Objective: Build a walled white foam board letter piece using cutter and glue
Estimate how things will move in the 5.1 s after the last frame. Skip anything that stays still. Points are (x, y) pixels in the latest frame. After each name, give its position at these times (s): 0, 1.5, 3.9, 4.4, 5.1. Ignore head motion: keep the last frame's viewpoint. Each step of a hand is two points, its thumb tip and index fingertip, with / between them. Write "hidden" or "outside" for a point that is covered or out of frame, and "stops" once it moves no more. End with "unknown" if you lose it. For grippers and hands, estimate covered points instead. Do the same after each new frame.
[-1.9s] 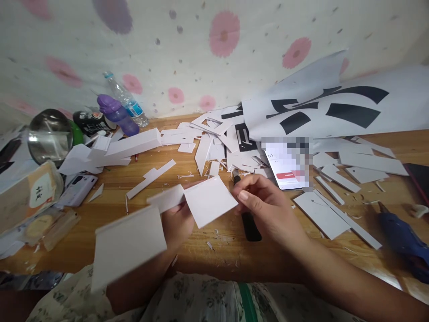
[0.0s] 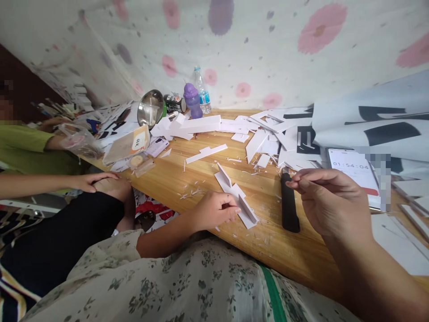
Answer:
white foam board strip with two square panels: (236, 195) (240, 196) (242, 183) stops
left hand: (238, 209)/(232, 216) (225, 173)/(228, 175) unknown
right hand: (297, 181)/(308, 180) (290, 181)/(292, 186) (285, 186)/(278, 182) (286, 187)/(276, 185) (280, 189)/(275, 189)

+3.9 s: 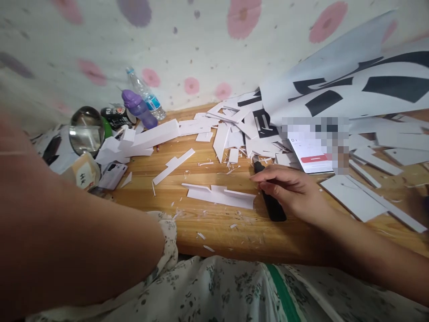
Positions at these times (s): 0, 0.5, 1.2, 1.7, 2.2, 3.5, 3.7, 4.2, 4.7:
white foam board strip with two square panels: (219, 196) (219, 196) (219, 196) (219, 196) (219, 196) (219, 196) (219, 193) (230, 190) (229, 192)
right hand: (261, 184)/(253, 183) (262, 186)/(253, 187) (257, 189)/(254, 192) (261, 191)/(261, 197) (268, 194)/(253, 196) (244, 209)/(237, 191) (248, 197)/(243, 196) (254, 184)/(252, 185) (253, 186)/(250, 187)

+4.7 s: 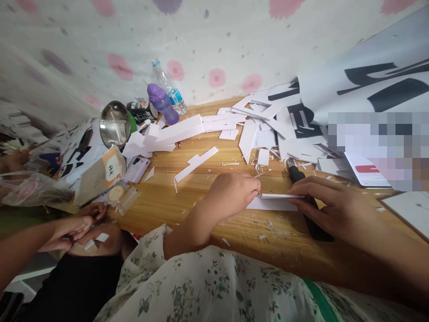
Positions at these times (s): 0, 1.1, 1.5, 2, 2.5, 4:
white foam board strip with two square panels: (264, 202) (264, 204) (265, 204) (266, 205) (264, 206) (276, 207)
left hand: (256, 190)/(257, 197) (257, 191)/(258, 193) (258, 190)/(259, 193) (261, 191)/(259, 193) (262, 191)/(261, 193) (305, 209)/(306, 208)
right hand: (294, 197)/(290, 198) (295, 199)/(289, 200) (294, 200)/(289, 199) (295, 201)/(289, 201) (294, 203)/(287, 202) (312, 216)/(308, 223)

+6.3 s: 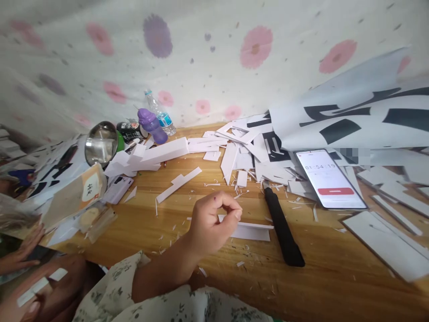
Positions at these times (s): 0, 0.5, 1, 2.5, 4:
white foam board strip with two square panels: (243, 231) (243, 231) (243, 231) (226, 213) (229, 211)
left hand: (235, 208)/(238, 216) (233, 205)/(235, 211) (208, 191)/(217, 194) (229, 225)/(242, 194) (230, 213)/(242, 195)

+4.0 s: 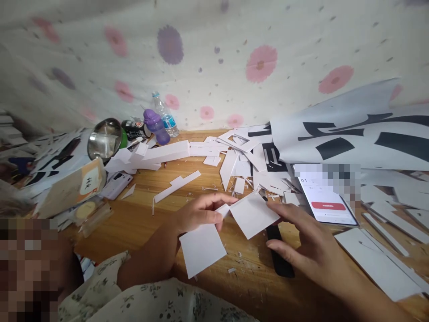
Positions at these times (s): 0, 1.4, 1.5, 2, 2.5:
white foam board strip with two square panels: (225, 217) (227, 231) stops
left hand: (225, 219)/(238, 203) (209, 192)/(203, 198) (208, 190)/(203, 196) (181, 175)/(182, 173) (176, 162)/(176, 142)
right hand: (268, 236)/(266, 205) (273, 222)/(276, 229) (273, 223)/(275, 231) (281, 230)/(277, 238) (281, 228)/(275, 232)

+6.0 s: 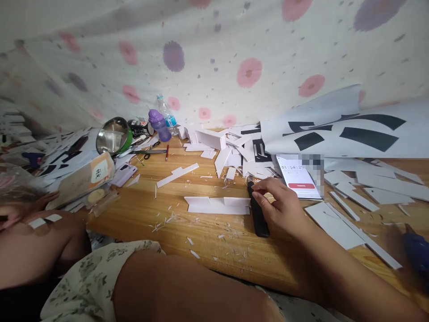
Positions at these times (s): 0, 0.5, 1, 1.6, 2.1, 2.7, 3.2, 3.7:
white foam board strip with two square panels: (218, 205) (216, 205) (217, 198) (220, 186) (221, 184) (214, 197) (216, 201) (217, 200)
right hand: (256, 192)/(254, 192) (246, 202)/(242, 198) (249, 199)/(242, 200) (263, 201)/(254, 195) (263, 198)/(253, 193) (254, 203)/(244, 200) (247, 202)/(239, 202) (248, 198)/(240, 196)

